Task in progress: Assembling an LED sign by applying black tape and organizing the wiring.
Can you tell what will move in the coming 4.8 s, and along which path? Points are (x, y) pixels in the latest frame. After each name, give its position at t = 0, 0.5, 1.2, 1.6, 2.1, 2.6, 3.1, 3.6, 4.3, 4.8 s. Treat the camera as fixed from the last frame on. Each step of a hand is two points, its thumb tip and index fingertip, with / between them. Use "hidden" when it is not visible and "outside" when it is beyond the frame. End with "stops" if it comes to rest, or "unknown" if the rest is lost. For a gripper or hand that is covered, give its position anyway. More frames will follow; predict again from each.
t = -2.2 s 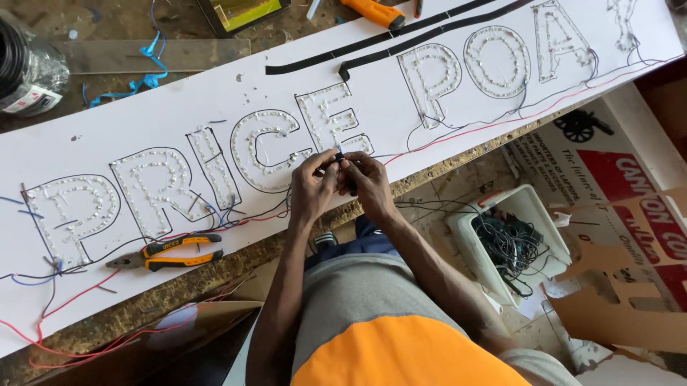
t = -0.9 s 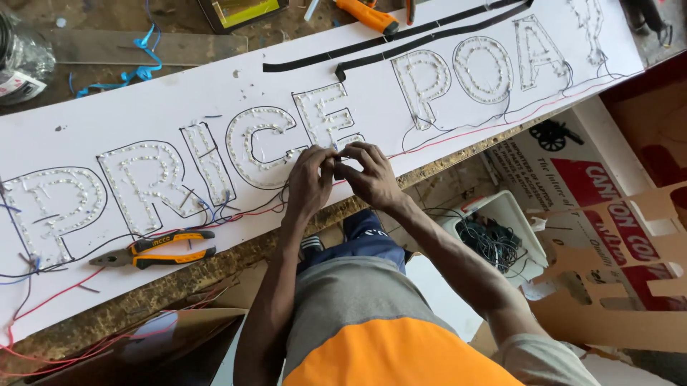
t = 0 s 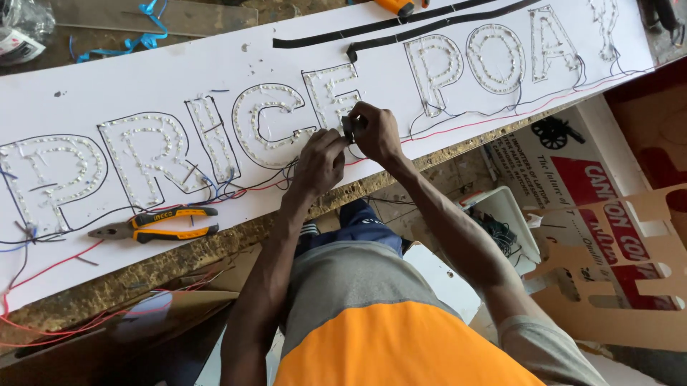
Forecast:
short black tape piece: (348, 129) (350, 127) (350, 129) (350, 126) (344, 134) (349, 120) (353, 116) (352, 127) (344, 124) (356, 125)
left hand: (341, 149)/(349, 147) (344, 151)/(353, 144) (339, 142)/(347, 139) (338, 139)/(346, 142) (338, 136)/(350, 132) (341, 141)/(346, 135) (348, 137)/(350, 132) (348, 136)/(357, 135) (342, 142)/(346, 141) (350, 135)/(351, 134)
right hand: (351, 122)/(349, 120) (352, 125)/(350, 123) (368, 141)/(346, 98) (350, 133)/(339, 128) (344, 140)/(341, 141) (351, 116)/(349, 114) (365, 95)/(368, 98) (342, 129)/(349, 114) (347, 122)/(345, 116) (359, 104)/(373, 74)

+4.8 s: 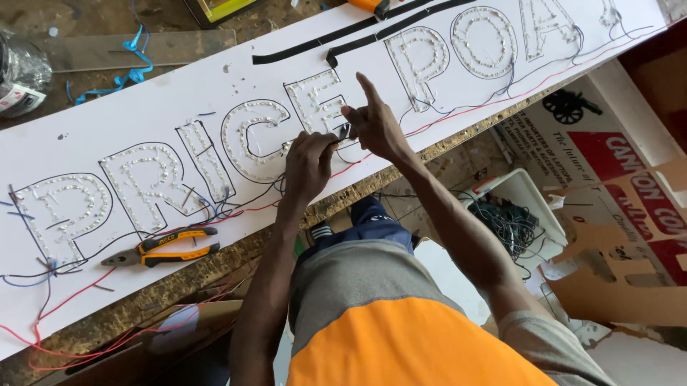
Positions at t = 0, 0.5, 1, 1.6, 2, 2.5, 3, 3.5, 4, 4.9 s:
short black tape piece: (343, 132) (337, 144) (335, 126) (345, 142) (339, 145) (339, 128) (335, 129) (340, 144) (340, 140) (332, 148)
left hand: (338, 143)/(339, 141) (333, 141)/(342, 144) (333, 152)/(338, 148) (343, 145)/(343, 144) (336, 145)/(344, 148) (334, 149)/(340, 147) (343, 138)/(340, 133) (337, 151)/(338, 145) (334, 138)/(337, 142) (328, 150)/(326, 123)
right hand: (343, 111)/(355, 79) (329, 151)/(332, 136) (334, 121)/(331, 117) (348, 149)/(334, 103) (336, 150)/(340, 144) (337, 125)/(333, 120) (345, 113)/(334, 65) (353, 136)/(330, 125) (347, 142)/(335, 127) (339, 148)/(336, 151)

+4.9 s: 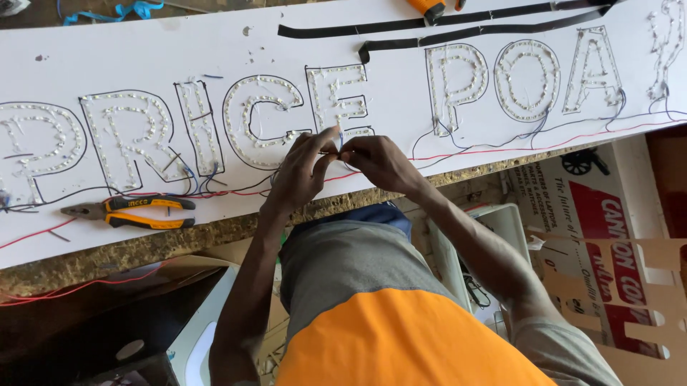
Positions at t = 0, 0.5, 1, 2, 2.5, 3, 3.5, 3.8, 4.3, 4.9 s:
left hand: (333, 156)/(339, 128) (330, 153)/(337, 153) (332, 149)/(336, 151) (331, 150)/(333, 147) (326, 157)/(332, 154) (332, 157)/(339, 157) (340, 149)/(343, 151) (330, 136)/(329, 141) (338, 139)/(336, 140) (328, 149)/(335, 139)
right hand: (344, 156)/(340, 157) (346, 156)/(344, 148) (334, 138)/(335, 142) (338, 148)/(332, 140) (347, 157)/(336, 157) (345, 147)/(334, 152) (348, 147)/(338, 153) (343, 148)/(342, 157) (344, 149)/(338, 152) (342, 148)/(343, 146)

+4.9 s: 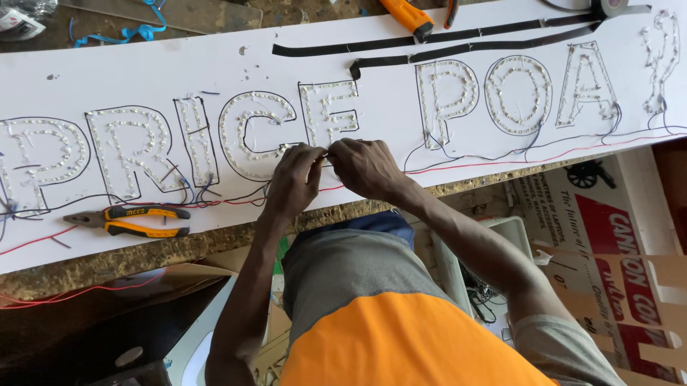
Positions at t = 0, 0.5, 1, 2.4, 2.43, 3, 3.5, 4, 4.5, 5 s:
short black tape piece: (379, 61) (379, 61) (379, 61) (379, 61) (379, 61) (390, 63) (401, 102) (353, 140) (336, 148) (295, 143)
thin black wire: (325, 157) (325, 159) (322, 153) (341, 160) (341, 161) (344, 157) (351, 164) stops
left hand: (321, 161)/(328, 151) (323, 158)/(326, 155) (317, 156)/(326, 157) (329, 159)/(323, 162) (329, 159)/(323, 162) (332, 149)/(328, 142) (360, 142)/(368, 121) (345, 150)/(354, 141) (331, 143)/(335, 138) (310, 151)/(312, 142)
right hand: (334, 160)/(336, 158) (335, 156)/(331, 156) (330, 151)/(329, 156) (358, 97)/(360, 99) (359, 91)/(364, 92) (374, 80)/(372, 86) (375, 125)/(377, 129) (346, 143)/(344, 148) (344, 141)/(335, 143) (307, 150)/(307, 142)

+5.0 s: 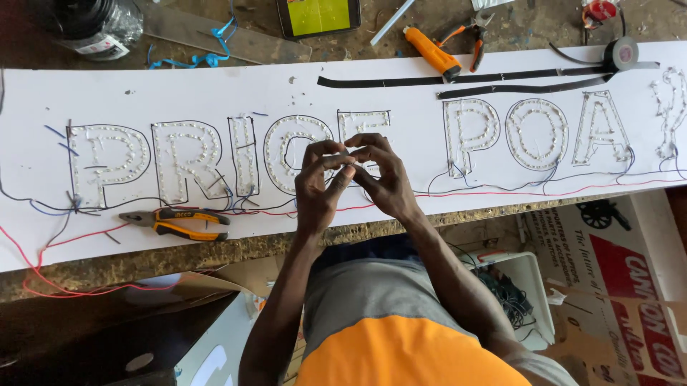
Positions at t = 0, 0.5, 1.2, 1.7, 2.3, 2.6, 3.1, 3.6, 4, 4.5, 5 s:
short black tape piece: (339, 161) (356, 178) (399, 225) (388, 233) (399, 214) (391, 214) (387, 208) (387, 211) (383, 205) (393, 177) (387, 186)
thin red wire: (352, 208) (352, 205) (414, 198) (380, 211) (382, 187) (381, 189) (378, 190) (385, 188) (383, 189) (372, 185) (375, 190)
left hand: (352, 168)/(355, 160) (360, 175)/(351, 157) (388, 210)/(365, 193) (376, 225)/(355, 212) (375, 196)/(375, 197) (378, 197)/(380, 194) (376, 196)/(379, 180) (376, 195)/(384, 190) (375, 196)/(379, 194) stops
right hand: (347, 168)/(347, 160) (352, 190)/(352, 192) (388, 230)/(396, 206) (396, 229)/(392, 227) (400, 213)/(392, 207) (392, 204)/(385, 196) (387, 199)/(380, 194) (387, 205)/(377, 201) (383, 211)/(379, 218) (379, 196)/(379, 195) (382, 190)/(378, 193)

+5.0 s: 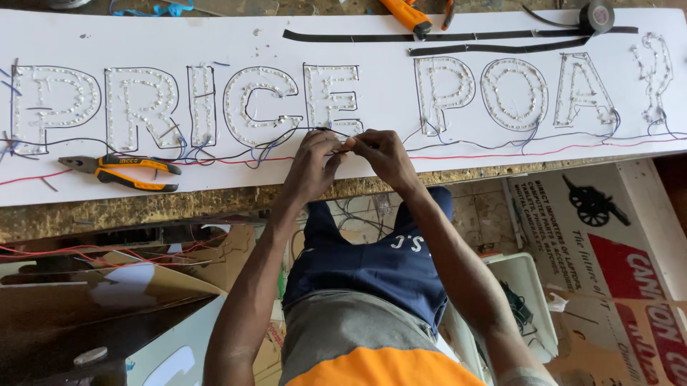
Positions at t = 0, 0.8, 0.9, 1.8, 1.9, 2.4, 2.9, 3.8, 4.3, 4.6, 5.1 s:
short black tape piece: (352, 140) (348, 144) (348, 144) (340, 127) (339, 126) (354, 142) (345, 147) (360, 141) (359, 150) (353, 157) (345, 157)
thin red wire: (343, 151) (347, 152) (347, 153) (356, 155) (355, 154) (355, 153) (341, 150) (353, 152) (361, 156) (347, 157) (338, 153)
left hand: (342, 157)/(342, 153) (347, 154)/(344, 158) (347, 157)/(346, 161) (346, 156)/(351, 154) (346, 156)/(352, 152) (343, 153)/(353, 157) (344, 148)/(348, 153) (339, 160)/(355, 153) (342, 161)/(355, 160) (346, 154)/(349, 156) (343, 155)/(345, 160)
right hand: (345, 141)/(343, 148) (344, 135)/(342, 142) (346, 138)/(343, 142) (364, 144)/(373, 107) (367, 159)/(366, 112) (367, 169)/(347, 122) (341, 160)/(336, 149) (358, 135)/(360, 136) (365, 142)/(377, 97) (365, 171)/(349, 121) (346, 156)/(341, 156)

